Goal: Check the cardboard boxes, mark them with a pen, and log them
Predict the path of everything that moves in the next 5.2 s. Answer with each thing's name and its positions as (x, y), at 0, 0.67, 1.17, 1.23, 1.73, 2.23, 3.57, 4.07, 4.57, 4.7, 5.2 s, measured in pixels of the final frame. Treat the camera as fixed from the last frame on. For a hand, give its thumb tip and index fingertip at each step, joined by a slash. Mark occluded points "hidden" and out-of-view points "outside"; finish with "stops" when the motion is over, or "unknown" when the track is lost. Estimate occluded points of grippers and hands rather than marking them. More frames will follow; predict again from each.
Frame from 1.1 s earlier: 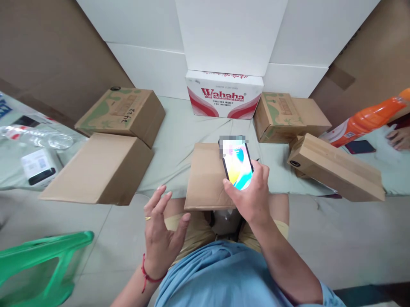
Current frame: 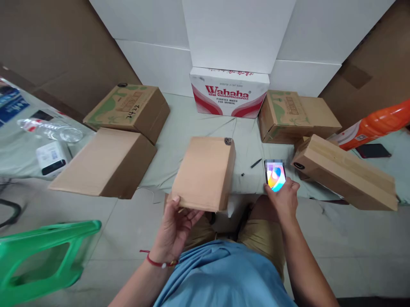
small plain cardboard box: (205, 173) (168, 127) stops
long narrow taped cardboard box: (345, 172) (345, 172) (342, 171) (341, 171) (340, 169) (211, 175) (203, 195) (208, 187) (212, 180) (213, 178) (223, 172)
left hand: (181, 195)/(185, 193) (159, 148)/(156, 153) (199, 188)/(196, 191) (200, 187)/(197, 190) (208, 191)/(204, 194) (199, 194)/(210, 191) (207, 209)/(225, 216) unknown

